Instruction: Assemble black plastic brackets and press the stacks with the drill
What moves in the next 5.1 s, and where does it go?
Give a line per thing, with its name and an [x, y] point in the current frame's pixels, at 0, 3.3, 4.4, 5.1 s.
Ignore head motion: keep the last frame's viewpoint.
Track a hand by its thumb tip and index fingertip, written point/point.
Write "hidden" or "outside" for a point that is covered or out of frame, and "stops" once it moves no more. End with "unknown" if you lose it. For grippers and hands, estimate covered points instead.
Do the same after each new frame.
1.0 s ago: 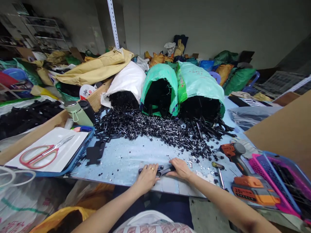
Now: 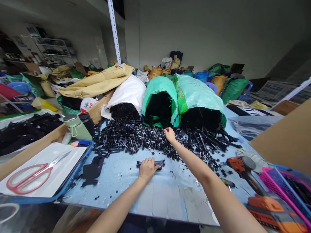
black plastic bracket: hidden [171, 192] [168, 186] [161, 187]
short black plastic link: hidden [147, 185] [155, 176] hidden
left hand: [161, 166]/[155, 159] [147, 187]/[148, 179] [156, 179]/[156, 169] [159, 188]/[164, 180]
right hand: [165, 129]/[165, 130] [169, 186]/[167, 172] [165, 182]/[161, 169] [199, 142]/[201, 141]

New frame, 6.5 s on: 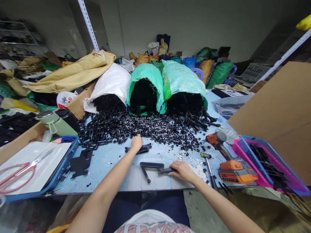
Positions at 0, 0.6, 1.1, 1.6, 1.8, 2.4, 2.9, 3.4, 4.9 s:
black plastic bracket: [141, 149] [141, 149] [141, 149] [141, 149] [141, 149] [141, 149] [138, 150] [138, 143] [138, 143]
black plastic bracket: [152, 166] [152, 165] [153, 166] [153, 166] [155, 168] [154, 183] [146, 167] [138, 150] [136, 150]
forked black plastic arm: [170, 170] [170, 170] [170, 170] [170, 170] [171, 170] [163, 185] hidden hidden hidden
left hand: [143, 138]/[142, 137] [141, 162]/[141, 162] [145, 163]/[143, 161] [146, 164]/[146, 160] [162, 177]/[160, 163] [150, 171]/[148, 177] [145, 175]/[145, 161] [136, 148]/[133, 141] [42, 161]/[25, 155]
right hand: [170, 173]/[171, 169] [171, 150]/[170, 148] [165, 164]/[164, 163] [164, 167]/[161, 165] [166, 175]/[162, 164] [166, 179]/[169, 177] [146, 143]/[146, 140] [165, 121]/[170, 119] [163, 178]/[165, 171]

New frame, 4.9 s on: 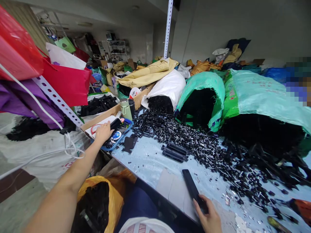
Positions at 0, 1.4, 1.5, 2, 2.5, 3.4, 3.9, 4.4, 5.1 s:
black plastic bracket: [193, 189] [193, 190] [193, 189] [187, 179] [195, 182] [191, 178] [181, 179] [176, 179] [174, 179]
short black plastic link: hidden hidden hidden hidden [166, 133] [186, 165] [178, 179] [171, 190] hidden
forked black plastic arm: hidden hidden hidden hidden hidden hidden [237, 153] [224, 170] [200, 200]
black smartphone: [115, 124] [117, 124] [121, 126] hidden hidden hidden hidden hidden hidden
left hand: [115, 129]/[109, 121] [119, 129]/[113, 123] [122, 131]/[117, 126] [151, 131]/[149, 128] [165, 136]/[166, 132] [184, 167]/[189, 160] [179, 181]/[190, 179] [182, 183]/[187, 180] [189, 202]/[189, 182]
right hand: [196, 202]/[199, 196] [195, 202]/[198, 196] [196, 202]/[199, 197] [184, 179]/[189, 172] [194, 168]/[190, 165] [189, 173]/[190, 160] [231, 155]/[237, 153] unknown

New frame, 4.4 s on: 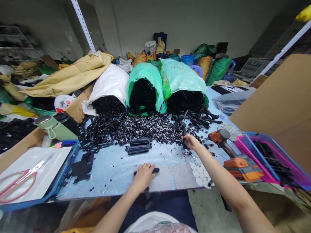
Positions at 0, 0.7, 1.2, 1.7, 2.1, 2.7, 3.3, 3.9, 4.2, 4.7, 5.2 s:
black plastic bracket: [147, 172] [145, 173] [147, 174] [156, 172] [156, 172] [157, 173] [157, 172] [150, 175] [148, 173] [147, 174] [147, 177]
short black plastic link: [145, 186] hidden hidden [150, 181] [150, 181] [151, 182] [149, 182] hidden hidden hidden hidden
forked black plastic arm: [175, 140] [167, 176] [169, 175] [176, 180] stops
left hand: [152, 172]/[155, 166] [161, 183]/[157, 167] [163, 178]/[159, 168] [160, 144]/[162, 143] [143, 162]/[144, 161] [146, 169]/[146, 167] [146, 170]/[149, 164] [150, 179]/[149, 184] [152, 177]/[149, 182] [149, 180]/[149, 184] [149, 180]/[148, 183]

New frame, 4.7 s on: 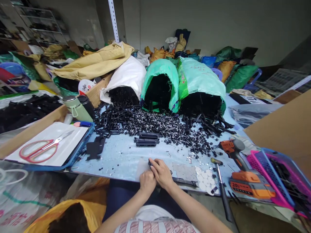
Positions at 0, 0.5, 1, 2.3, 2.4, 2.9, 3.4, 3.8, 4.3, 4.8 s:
black plastic bracket: [152, 167] [152, 170] [162, 170] [145, 148] stops
short black plastic link: hidden hidden hidden hidden hidden [133, 137] [141, 158] [153, 158] [156, 155] [156, 175]
left hand: [153, 173]/[152, 177] [152, 173]/[150, 175] [163, 173]/[164, 166] [136, 131]/[137, 127] [128, 124]/[131, 120] [137, 135]/[135, 136] [143, 158]/[143, 159] [156, 159]/[156, 152] [156, 158]/[156, 150] [160, 165]/[165, 161]
right hand: [153, 168]/[149, 160] [152, 169]/[149, 160] [177, 181]/[182, 180] [159, 111]/[157, 110] [160, 110]/[159, 109] [171, 166]/[167, 162] [171, 170]/[167, 160] [163, 156]/[159, 149] [161, 161]/[159, 150] [187, 123]/[189, 121]

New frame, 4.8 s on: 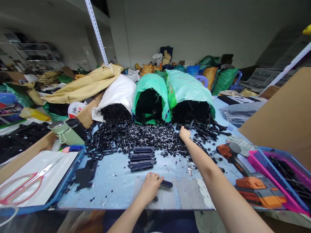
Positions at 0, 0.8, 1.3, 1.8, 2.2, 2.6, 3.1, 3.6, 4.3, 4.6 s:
black plastic bracket: [161, 183] [153, 185] [151, 186] [161, 183] [161, 183] [159, 182] [160, 182] [158, 182] [161, 182] [163, 213]
short black plastic link: [155, 196] hidden hidden [155, 190] [155, 190] [154, 189] [154, 189] [155, 191] [157, 195] hidden
forked black plastic arm: hidden [176, 191] [176, 191] [182, 194] [181, 192] [181, 192] [181, 192] [181, 192] [177, 192] [180, 215]
left hand: [159, 183]/[164, 177] [169, 195]/[165, 179] [169, 198]/[162, 185] [166, 154]/[168, 155] [150, 166]/[150, 169] [149, 173]/[148, 177] [150, 175]/[151, 173] [155, 190]/[153, 195] [163, 190]/[164, 179] [159, 193]/[162, 203]
right hand: [182, 131]/[183, 129] [173, 195]/[176, 190] [173, 193]/[176, 187] [179, 182]/[180, 180] [174, 154]/[173, 152] [177, 158]/[175, 156] [174, 181]/[171, 182] [150, 187]/[145, 177] [174, 194]/[178, 185] [182, 194]/[182, 208]

